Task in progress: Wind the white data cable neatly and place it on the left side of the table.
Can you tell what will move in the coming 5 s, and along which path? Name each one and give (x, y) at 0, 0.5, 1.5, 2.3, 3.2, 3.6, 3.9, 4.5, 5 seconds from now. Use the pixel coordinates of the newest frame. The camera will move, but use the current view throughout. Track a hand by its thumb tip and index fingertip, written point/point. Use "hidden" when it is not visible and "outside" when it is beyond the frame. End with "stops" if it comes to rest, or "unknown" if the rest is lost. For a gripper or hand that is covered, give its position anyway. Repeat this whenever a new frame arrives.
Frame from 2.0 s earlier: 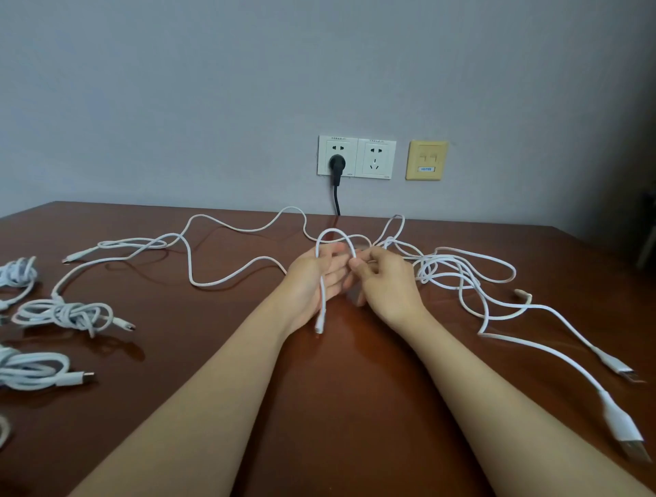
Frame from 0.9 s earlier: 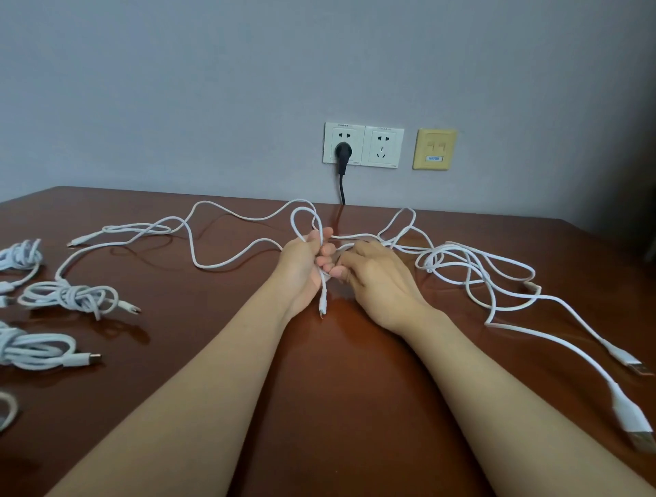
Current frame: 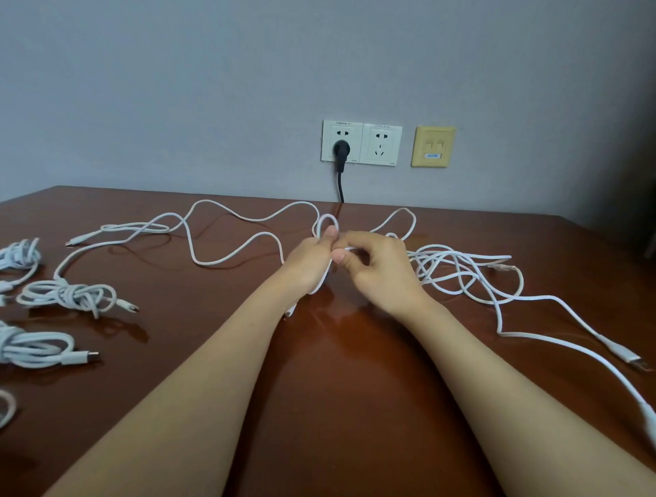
white data cable: (329, 251) (345, 248) (332, 234) (335, 234) (333, 233) (330, 232) (315, 241) (295, 257) (298, 255)
left hand: (328, 224)/(340, 257) (365, 231)/(351, 266) (328, 226)/(343, 242) (339, 231)/(342, 254) (338, 231)/(339, 257) (326, 229)/(334, 250) (311, 228)/(325, 239) (276, 219)/(291, 227) (289, 212)/(308, 231)
right hand: (335, 251)/(329, 260) (353, 238)/(365, 259) (341, 249)/(342, 259) (342, 249)/(336, 252) (340, 248)/(340, 264) (337, 253)/(335, 272) (346, 249)/(339, 255) (351, 245)/(364, 255) (310, 257)/(319, 264)

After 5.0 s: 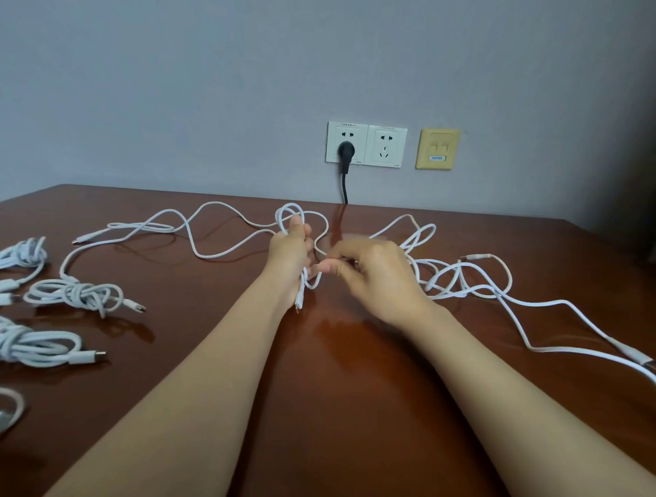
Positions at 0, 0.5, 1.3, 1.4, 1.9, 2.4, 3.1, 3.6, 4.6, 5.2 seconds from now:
white data cable: (303, 256) (339, 255) (327, 242) (317, 239) (313, 228) (325, 225) (307, 243) (293, 254) (339, 244) (346, 257)
left hand: (295, 214)/(314, 233) (337, 198)/(342, 262) (341, 228)/(350, 246) (326, 220)/(337, 236) (321, 216)/(332, 236) (335, 220)/(350, 240) (298, 215)/(315, 226) (275, 218)/(291, 226) (377, 234)/(365, 264) (367, 283)/(369, 285)
right hand: (316, 259)/(324, 266) (326, 257)/(371, 238) (385, 223)/(380, 239) (382, 228)/(379, 238) (346, 237)/(352, 246) (342, 253)/(346, 268) (336, 245)/(341, 259) (375, 261)/(355, 258) (339, 255)/(369, 244) (361, 223)/(360, 255)

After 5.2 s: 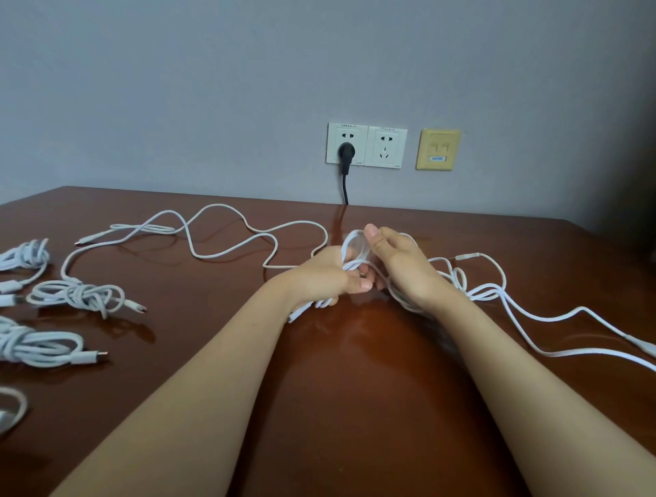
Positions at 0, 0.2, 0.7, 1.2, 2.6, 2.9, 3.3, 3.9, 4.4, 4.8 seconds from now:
white data cable: (346, 258) (340, 253) (308, 245) (333, 240) (292, 248) (304, 253) (335, 275) (334, 254) (320, 240) (341, 218)
left hand: (367, 284)/(369, 285) (362, 251)/(367, 260) (314, 217)/(326, 234) (353, 234)/(359, 249) (277, 207)/(296, 222) (309, 203)/(316, 225) (350, 203)/(363, 261) (355, 238)/(361, 252) (341, 226)/(347, 245) (355, 209)/(359, 224)
right hand: (361, 224)/(360, 256) (353, 230)/(361, 255) (352, 254)/(357, 272) (353, 244)/(346, 250) (355, 239)/(356, 244) (339, 255)/(338, 259) (339, 249)/(360, 237) (377, 234)/(373, 239) (356, 240)/(355, 256) (354, 229)/(359, 260)

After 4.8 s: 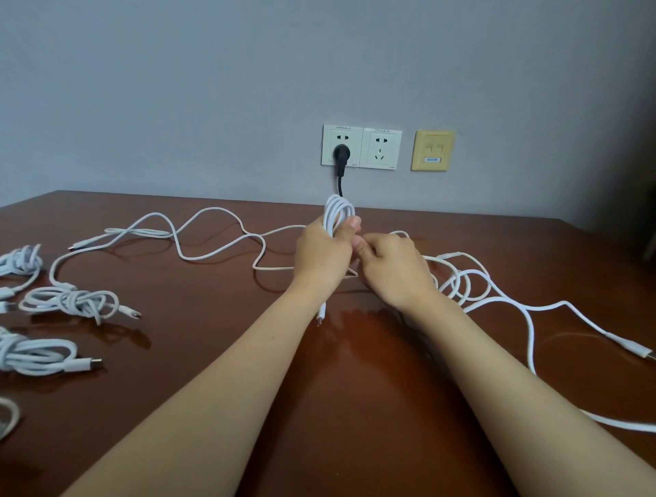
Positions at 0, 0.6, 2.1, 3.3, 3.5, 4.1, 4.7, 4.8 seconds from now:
white data cable: (336, 220) (286, 246) (333, 263) (330, 238) (348, 238) (353, 226) (323, 218) (309, 220)
left hand: (350, 211)/(354, 226) (272, 215)/(284, 220) (359, 244)/(357, 263) (340, 222)/(355, 229) (359, 227)/(374, 236) (354, 219)/(370, 225) (328, 205)/(319, 190) (314, 204)/(313, 197)
right hand: (350, 231)/(355, 261) (350, 259)/(362, 271) (366, 214)/(365, 245) (349, 249)/(348, 255) (361, 237)/(356, 268) (362, 235)/(369, 262) (357, 241)/(367, 269) (364, 241)/(356, 255)

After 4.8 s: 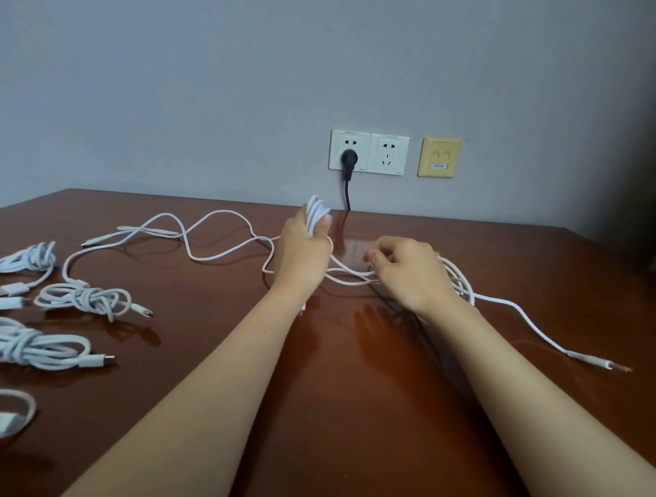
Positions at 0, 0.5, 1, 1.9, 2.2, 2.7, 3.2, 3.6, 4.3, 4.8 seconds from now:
white data cable: (318, 223) (292, 240) (300, 243) (364, 268) (366, 289) (355, 299) (390, 272) (397, 270) (402, 279) (423, 260)
left hand: (323, 208)/(322, 201) (285, 210)/(289, 214) (289, 212)/(299, 225) (383, 219)/(401, 265) (397, 319)/(405, 310) (400, 311)/(403, 303) (412, 298)/(413, 299) (410, 281)/(395, 276) (402, 287)/(406, 301) (428, 268)/(419, 273)
right hand: (372, 246)/(363, 260) (377, 221)/(357, 237) (396, 234)/(371, 230) (408, 263)/(395, 250) (384, 256)/(373, 243) (349, 228)/(377, 265) (398, 218)/(414, 256) (410, 218)/(420, 251) (419, 220)/(431, 254) (449, 215)/(448, 246)

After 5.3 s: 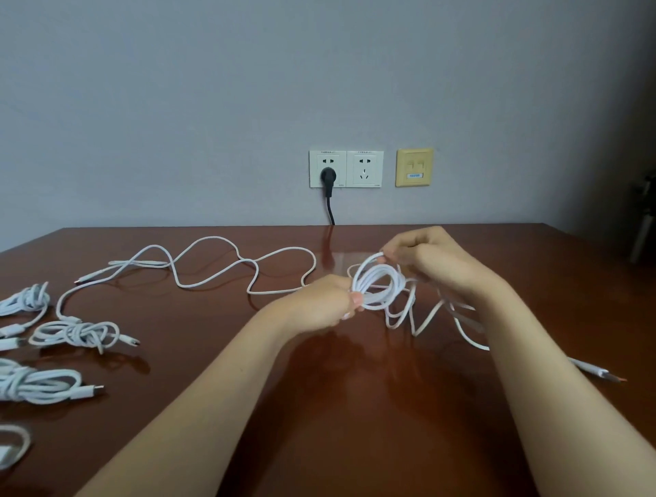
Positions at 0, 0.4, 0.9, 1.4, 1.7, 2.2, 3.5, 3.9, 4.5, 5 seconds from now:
white data cable: (373, 287) (397, 262) (317, 232) (339, 279) (352, 274) (387, 282) (330, 243) (343, 257) (346, 256) (344, 244)
left hand: (355, 293)/(361, 309) (377, 270)/(394, 277) (301, 240)/(306, 246) (326, 287)/(341, 273) (340, 275)/(353, 269) (361, 274)/(383, 276) (331, 251)/(330, 237) (361, 255)/(350, 259) (358, 265)/(348, 247) (356, 255)/(343, 229)
right hand: (382, 251)/(374, 264) (391, 256)/(380, 254) (322, 268)/(327, 277) (339, 255)/(341, 259) (352, 252)/(348, 252) (366, 248)/(368, 276) (331, 246)/(334, 261) (348, 232)/(355, 231) (344, 240)/(358, 246) (342, 237)/(352, 244)

